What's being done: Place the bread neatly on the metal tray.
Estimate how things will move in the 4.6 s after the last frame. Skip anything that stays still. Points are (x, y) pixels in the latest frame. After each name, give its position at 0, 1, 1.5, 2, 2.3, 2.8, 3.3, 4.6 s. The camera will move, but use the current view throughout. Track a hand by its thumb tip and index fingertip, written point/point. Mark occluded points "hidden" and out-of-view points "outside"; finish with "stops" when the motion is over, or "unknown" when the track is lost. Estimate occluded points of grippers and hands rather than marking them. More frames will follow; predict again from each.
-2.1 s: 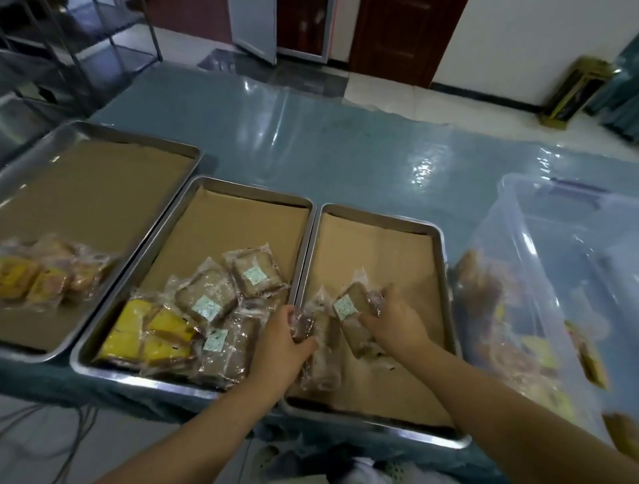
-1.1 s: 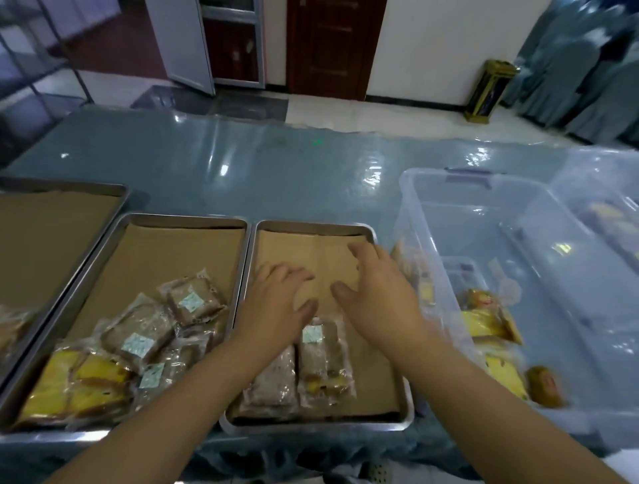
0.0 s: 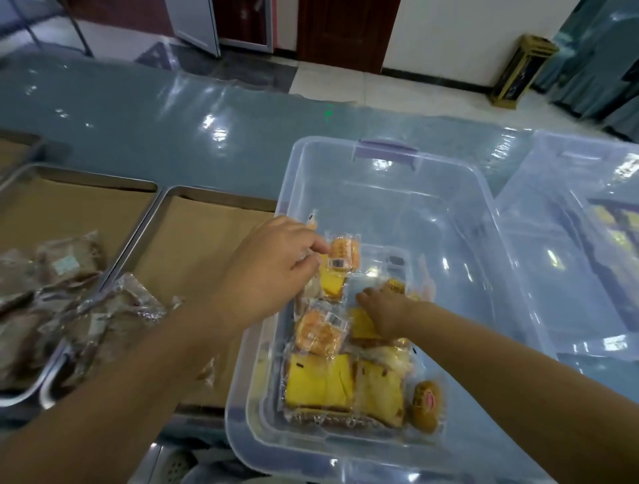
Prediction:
wrapped yellow toast stack: (369, 324) (334, 378) (330, 377) (340, 381) (347, 331) (347, 227) (338, 234) (322, 209)
wrapped yellow raisin toast: (379, 392) (379, 392) (379, 392) (379, 392) (379, 392) (379, 392) (371, 395) (369, 297)
left hand: (319, 249)/(331, 247) (314, 247)/(329, 250) (314, 246)/(328, 250) (314, 247)/(330, 252) (346, 268)/(336, 244) (339, 236)/(328, 216) (326, 239)/(326, 217) (316, 219)/(311, 194)
right hand: (381, 325)/(361, 303) (330, 359)/(309, 332) (321, 366)/(298, 333) (334, 386)/(316, 345) (357, 340)/(361, 319) (378, 274)/(400, 242) (373, 389)/(371, 364) (376, 296)/(385, 285)

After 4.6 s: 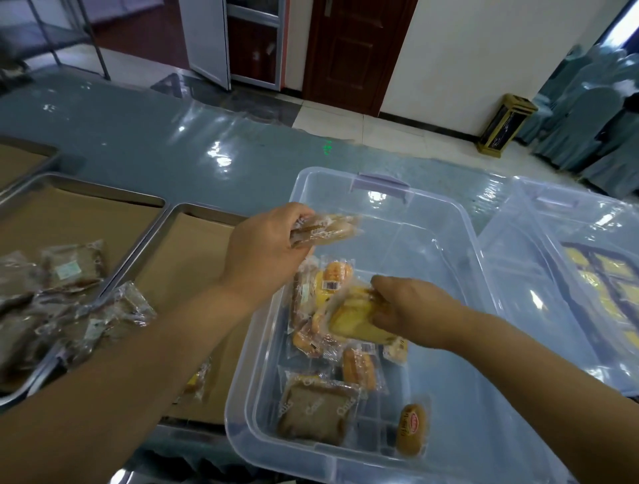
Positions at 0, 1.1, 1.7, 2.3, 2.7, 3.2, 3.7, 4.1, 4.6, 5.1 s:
wrapped yellow toast stack: (323, 230) (100, 341) (122, 352) (132, 304) stops
wrapped yellow raisin toast: (359, 315) (145, 310) (196, 347) (205, 364) stops
wrapped brown toast: (316, 411) (316, 411) (316, 411) (316, 411) (316, 411) (310, 412) (337, 280) (320, 194) (317, 193) (353, 226)
wrapped brown toast with label: (303, 294) (303, 294) (303, 294) (303, 294) (303, 294) (303, 294) (303, 294) (303, 294) (312, 294) (352, 244)
left hand: (316, 239)/(313, 216) (109, 302)/(111, 294) (114, 370)/(151, 324) (130, 244)/(148, 241) (263, 267)/(272, 267) (302, 277)/(314, 268) (339, 296)/(331, 270) (307, 198)/(294, 201) (304, 197)/(297, 194) (336, 240)/(330, 227)
right hand: (367, 313)/(375, 303) (145, 290)/(159, 279) (169, 366)/(189, 331) (138, 270)/(138, 244) (315, 347)/(315, 322) (322, 405)/(328, 389) (349, 283)/(351, 276) (321, 284)/(330, 263) (306, 297)/(316, 284) (367, 235)/(361, 234)

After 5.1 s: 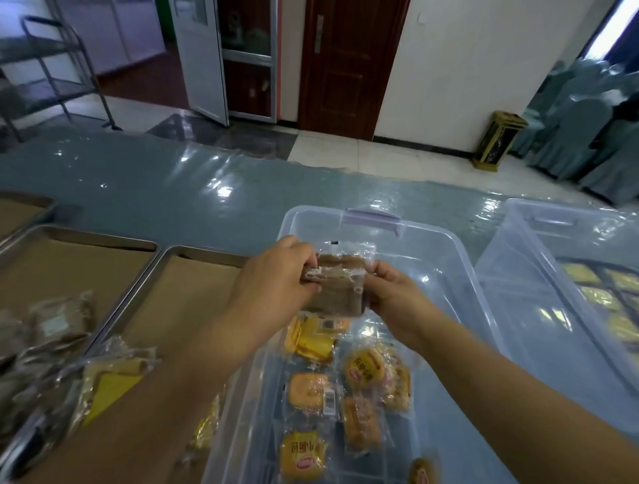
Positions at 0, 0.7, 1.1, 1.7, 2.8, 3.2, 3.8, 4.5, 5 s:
wrapped brown toast: (337, 271) (324, 237) (321, 251) (322, 243) (84, 358) (92, 366) (90, 347) stops
wrapped brown toast with label: (337, 291) (323, 242) (321, 254) (320, 246) (40, 365) (49, 374) (36, 375) hidden hidden
small wrapped yellow toast: (316, 341) (316, 341) (313, 334) (343, 313) (144, 363) (156, 378) (180, 328) stops
wrapped orange bun with barcode: (334, 323) (334, 323) (329, 310) (349, 278) (106, 313) (119, 331) (2, 282) outside outside
left hand: (321, 287)/(313, 275) (316, 235)/(307, 217) (314, 246)/(308, 232) (316, 238)/(309, 222) (82, 333)/(76, 322) (90, 335)/(101, 314) (33, 307)/(36, 283) outside outside
right hand: (356, 276)/(349, 275) (349, 309)/(352, 307) (326, 312)/(333, 320) (350, 283)/(359, 284) (133, 310)/(152, 311) (145, 345)/(158, 340) (66, 283)/(69, 292) outside outside

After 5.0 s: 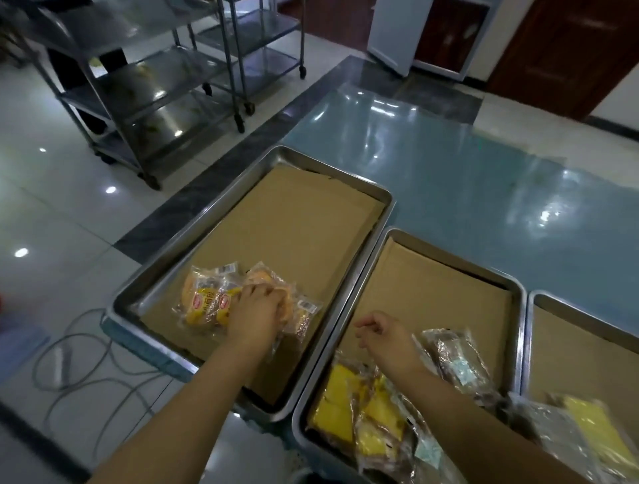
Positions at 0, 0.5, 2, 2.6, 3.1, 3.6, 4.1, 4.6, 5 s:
wrapped orange bun with barcode: (266, 289) (272, 305) stops
left hand: (277, 310)/(287, 293) (436, 325)/(445, 318) outside outside outside outside outside outside outside
right hand: (363, 331)/(353, 328) (488, 377)/(475, 367) outside outside outside outside outside outside outside

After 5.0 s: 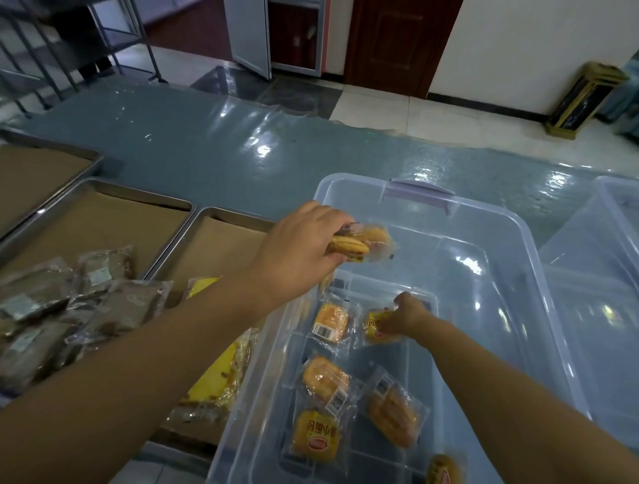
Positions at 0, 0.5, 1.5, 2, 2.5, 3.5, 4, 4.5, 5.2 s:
pair of wrapped yellow-label buns: (359, 244) (354, 234) (245, 199) outside outside outside outside outside outside
pair of wrapped yellow-label buns: (379, 325) (331, 326) (292, 226) outside outside outside outside outside outside
left hand: (348, 254)/(352, 224) (344, 248)/(340, 217) (256, 222)/(228, 195) outside outside outside outside outside outside/(14, 237)
right hand: (378, 326)/(392, 306) (341, 325)/(345, 308) (359, 227)/(384, 218) (26, 237)/(47, 219) outside outside outside outside (11, 271)/(33, 268)

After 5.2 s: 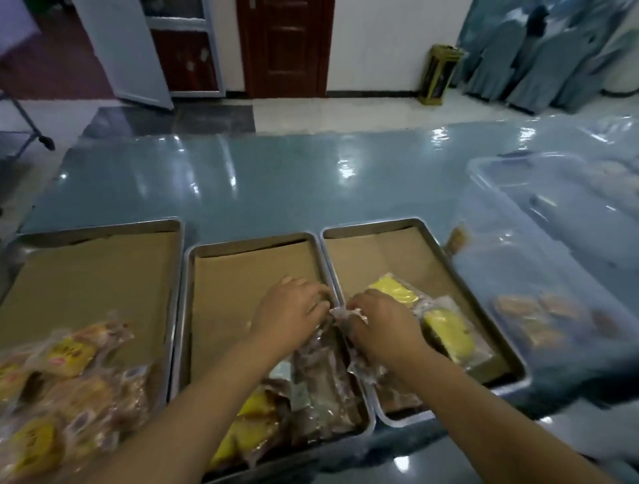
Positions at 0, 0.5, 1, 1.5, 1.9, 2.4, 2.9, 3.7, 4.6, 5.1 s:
wrapped golden bun with red logo: (604, 322) (604, 322) (604, 322) (604, 322) (614, 332) (554, 308) (549, 317) (552, 174) (536, 175) (540, 186)
wrapped orange bun: (559, 306) (559, 306) (559, 306) (559, 306) (559, 306) (563, 307) (567, 307) (565, 156) (547, 161) (551, 172)
wrapped orange bun: (456, 240) (456, 240) (456, 240) (456, 240) (456, 240) (456, 240) (456, 240) (456, 240) (507, 255) (498, 295)
left hand: (329, 297)/(332, 285) (557, 292)/(560, 287) (610, 247)/(612, 242) (589, 226)/(579, 220) (586, 227)/(576, 223) (577, 226)/(568, 222) (572, 228)/(564, 223) (585, 175)/(562, 152) (567, 171)/(544, 161) (575, 182)/(544, 171)
right hand: (349, 312)/(347, 306) (615, 311)/(600, 304) outside (618, 288)/(602, 280) (614, 317)/(608, 313) (568, 296)/(549, 286) (563, 310)/(555, 297) (552, 169)/(540, 172) (518, 251)/(519, 242) (514, 294)/(497, 280)

